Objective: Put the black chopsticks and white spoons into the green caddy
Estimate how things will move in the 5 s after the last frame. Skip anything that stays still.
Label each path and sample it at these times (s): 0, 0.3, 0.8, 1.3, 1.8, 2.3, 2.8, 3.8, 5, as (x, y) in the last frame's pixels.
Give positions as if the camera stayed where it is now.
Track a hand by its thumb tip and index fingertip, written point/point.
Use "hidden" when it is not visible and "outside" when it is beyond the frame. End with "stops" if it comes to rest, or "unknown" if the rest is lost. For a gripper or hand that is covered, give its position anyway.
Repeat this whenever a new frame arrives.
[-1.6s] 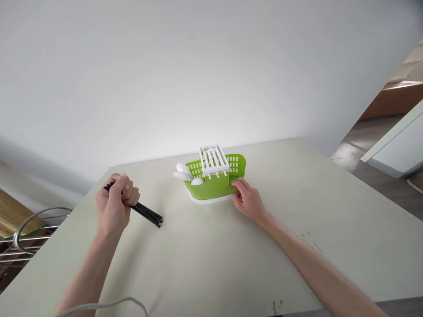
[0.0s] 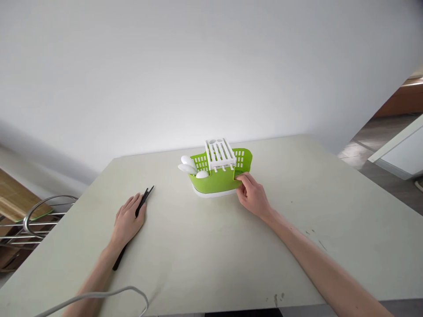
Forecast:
bundle of black chopsticks: (134, 225) (133, 228) (130, 224) (124, 230) stops
bunch of white spoons: (191, 169) (191, 169) (191, 169) (191, 169) (195, 164) (198, 160) (197, 155) (157, 173) (152, 217)
left hand: (145, 205)/(143, 195) (148, 204)/(139, 195) (141, 202)/(136, 195) (204, 180)/(189, 149) (202, 164)/(201, 163) (203, 156)/(200, 159) (196, 146)/(189, 155) (157, 138)/(155, 157) (164, 187)/(154, 199)

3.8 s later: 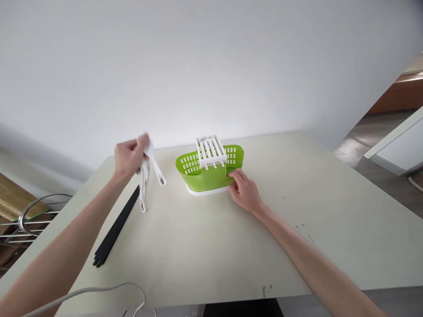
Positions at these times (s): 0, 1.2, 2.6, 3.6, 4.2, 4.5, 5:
bunch of white spoons: (148, 171) (144, 215) stops
green utensil caddy: (210, 168) (210, 168) (210, 168) (152, 158) (145, 159) stops
left hand: (146, 136)/(145, 155) (157, 185)/(147, 197) (225, 161)/(221, 141) (147, 150)/(147, 139) (214, 190)/(215, 186) (223, 189)/(224, 198) (223, 190)/(222, 201)
right hand: (234, 184)/(227, 180) (234, 186)/(228, 182) (233, 185)/(226, 181) (234, 185)/(229, 170) (233, 186)/(227, 178) (231, 186)/(225, 183) (228, 188)/(225, 190)

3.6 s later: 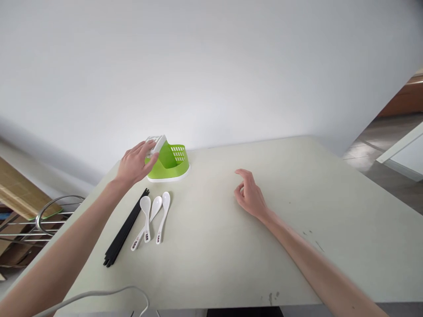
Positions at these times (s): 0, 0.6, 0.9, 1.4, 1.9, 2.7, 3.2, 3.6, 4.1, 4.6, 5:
left hand: (157, 154)/(157, 144) (221, 193)/(222, 189) (229, 192)/(230, 201) (229, 193)/(229, 204) (228, 195)/(229, 201) (227, 200)/(230, 200) (226, 202)/(230, 201) (225, 202)/(231, 202) (226, 202)/(231, 202) (216, 215)/(221, 217) (137, 208)/(136, 204)
right hand: (240, 189)/(234, 174) (238, 189)/(233, 181) (237, 189)/(231, 186) (234, 191)/(230, 193) stops

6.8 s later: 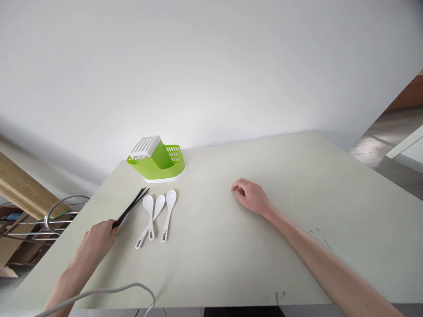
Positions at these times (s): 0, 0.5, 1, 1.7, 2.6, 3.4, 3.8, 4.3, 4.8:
bundle of black chopsticks: (121, 220) (116, 218) (99, 213) (181, 184) (209, 189) (214, 202) (212, 211) stops
left hand: (117, 229)/(116, 235) (118, 222)/(116, 227) (117, 213)/(107, 230) (202, 190)/(193, 208) (221, 193)/(210, 208) (217, 203)/(217, 184) (214, 213)/(218, 194) (199, 202)/(195, 189) (173, 213)/(147, 201)

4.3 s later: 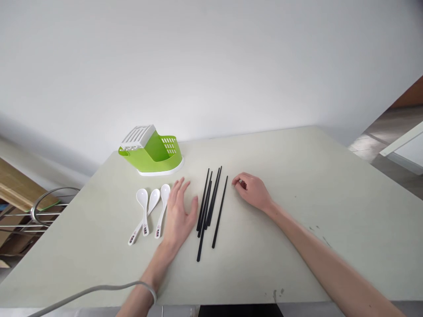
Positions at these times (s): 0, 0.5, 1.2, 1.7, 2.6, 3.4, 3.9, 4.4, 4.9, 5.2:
bunch of white spoons: (150, 211) (152, 207) (152, 205) (173, 196) (248, 202) (254, 212) stops
green utensil caddy: (151, 152) (151, 152) (151, 152) (151, 152) (151, 152) (151, 152) (152, 153) (185, 145) (224, 146) (227, 148)
left hand: (195, 197)/(191, 183) (168, 208)/(139, 196) (156, 209)/(149, 217) (174, 203)/(170, 212) (244, 212)/(238, 214) (194, 156)/(187, 149) (148, 148)/(136, 137) (187, 139)/(179, 128) (230, 141)/(226, 129) (227, 140)/(228, 131)
right hand: (238, 184)/(234, 187) (238, 184)/(234, 187) (238, 184)/(234, 187) (241, 179)/(237, 181) (259, 168)/(256, 168) (268, 166)/(263, 165) (266, 167)/(261, 167) stops

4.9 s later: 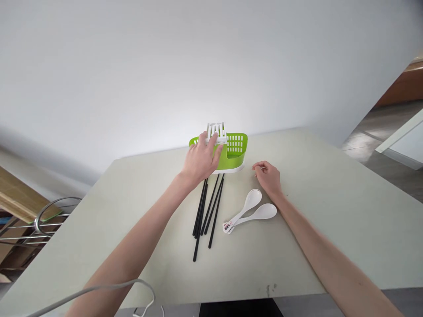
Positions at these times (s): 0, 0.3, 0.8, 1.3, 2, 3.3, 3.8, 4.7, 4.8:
small bunch of black chopsticks: (200, 211) (200, 211) (200, 211) (200, 211) (200, 211) (171, 199) (172, 194) (179, 201) (177, 197)
left hand: (221, 147)/(218, 136) (217, 146)/(219, 137) (182, 165)/(183, 165) (186, 154)/(197, 151) (195, 167)/(194, 163) (188, 188)/(187, 188) (188, 187)/(188, 190) (189, 182)/(190, 189) (184, 179)/(186, 185)

